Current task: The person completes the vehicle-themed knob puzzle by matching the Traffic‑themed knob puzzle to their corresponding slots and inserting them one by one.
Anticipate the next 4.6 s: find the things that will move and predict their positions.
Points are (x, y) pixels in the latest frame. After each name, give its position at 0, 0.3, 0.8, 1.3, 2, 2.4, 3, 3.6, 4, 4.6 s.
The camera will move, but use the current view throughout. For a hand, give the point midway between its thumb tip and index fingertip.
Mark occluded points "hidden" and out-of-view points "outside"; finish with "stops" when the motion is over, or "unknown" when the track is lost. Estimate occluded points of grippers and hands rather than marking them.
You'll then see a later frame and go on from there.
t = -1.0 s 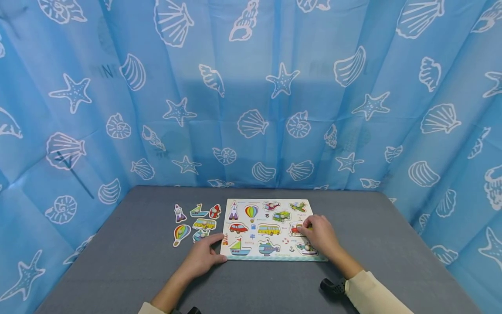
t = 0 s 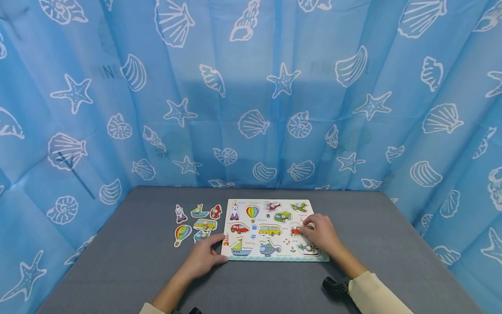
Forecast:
red car puzzle piece: (216, 211) (216, 211) (216, 211) (216, 211) (216, 211) (217, 210) (217, 207) (224, 207) (232, 216) (237, 223)
left hand: (231, 248) (232, 248) (232, 247) (225, 225) (219, 212) (221, 213) (221, 210) (228, 210) (236, 217) (243, 223)
right hand: (308, 228) (316, 220) (320, 224) (319, 228) stops

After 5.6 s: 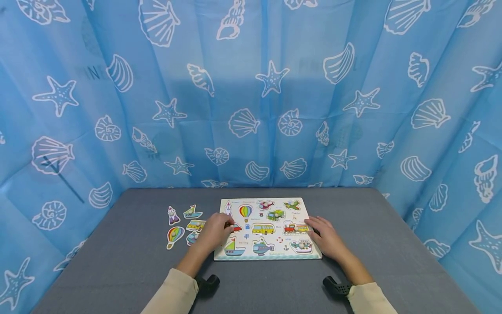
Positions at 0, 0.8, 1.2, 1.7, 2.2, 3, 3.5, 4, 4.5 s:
yellow bus puzzle piece: (197, 225) (197, 225) (197, 225) (197, 225) (198, 225) (205, 220) (224, 222) (241, 226) (253, 228)
left hand: (239, 227) (215, 214) (205, 219) (202, 225) (204, 224) (209, 220) (228, 221) (246, 225) (258, 228)

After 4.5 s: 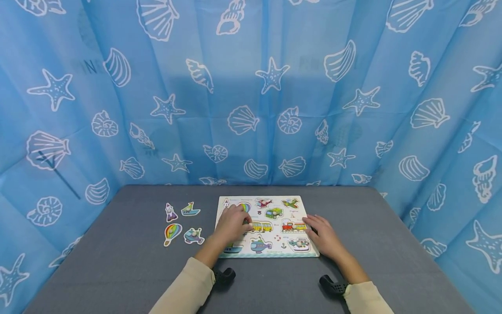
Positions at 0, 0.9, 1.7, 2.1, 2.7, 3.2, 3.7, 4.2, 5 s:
sailboat puzzle piece: (190, 210) (190, 210) (190, 210) (190, 210) (190, 210) (190, 210) (190, 210) (191, 212) (205, 219)
left hand: (257, 226) (266, 226) (266, 226) (253, 216) (228, 206) (208, 206) (198, 208) (195, 212) (210, 220)

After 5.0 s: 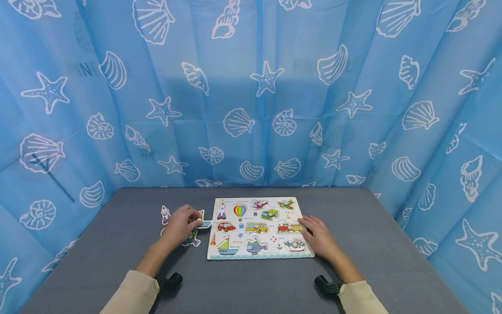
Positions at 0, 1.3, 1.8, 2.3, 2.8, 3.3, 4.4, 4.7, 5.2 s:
sailboat puzzle piece: (201, 221) (226, 246) stops
left hand: (206, 222) (232, 246) (232, 248) (233, 248) (226, 229) (202, 213) (172, 214) stops

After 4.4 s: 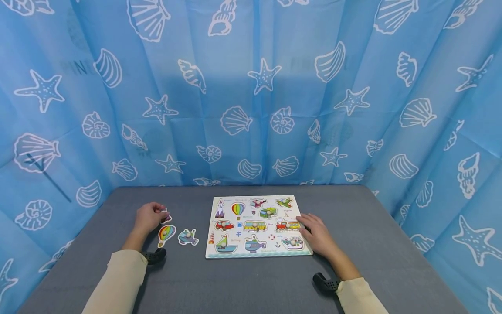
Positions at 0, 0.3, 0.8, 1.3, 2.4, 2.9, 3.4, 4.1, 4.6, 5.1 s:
rocket puzzle piece: (165, 215) (165, 214) (165, 212) (178, 206) (217, 204) (219, 205) stops
left hand: (170, 213) (169, 216) (170, 214) (183, 207) (221, 205) (226, 207) (227, 209) (220, 210) (197, 217) (180, 224)

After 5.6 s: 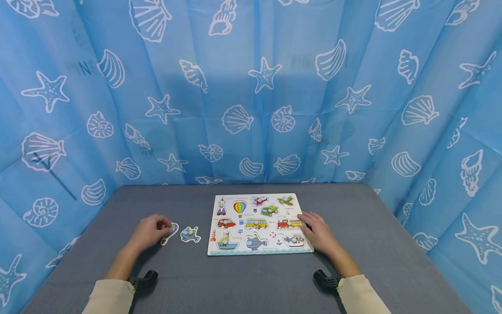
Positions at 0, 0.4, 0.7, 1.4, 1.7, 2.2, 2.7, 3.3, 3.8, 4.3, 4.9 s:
rainbow hot-air balloon puzzle piece: (169, 231) (169, 231) (169, 231) (176, 222) (184, 215) (204, 209) (200, 212) (194, 215) (194, 215) (194, 216) (189, 210)
left hand: (175, 230) (174, 232) (174, 232) (180, 223) (188, 219) (209, 212) (216, 212) (198, 209) (193, 215) (190, 219) (188, 216)

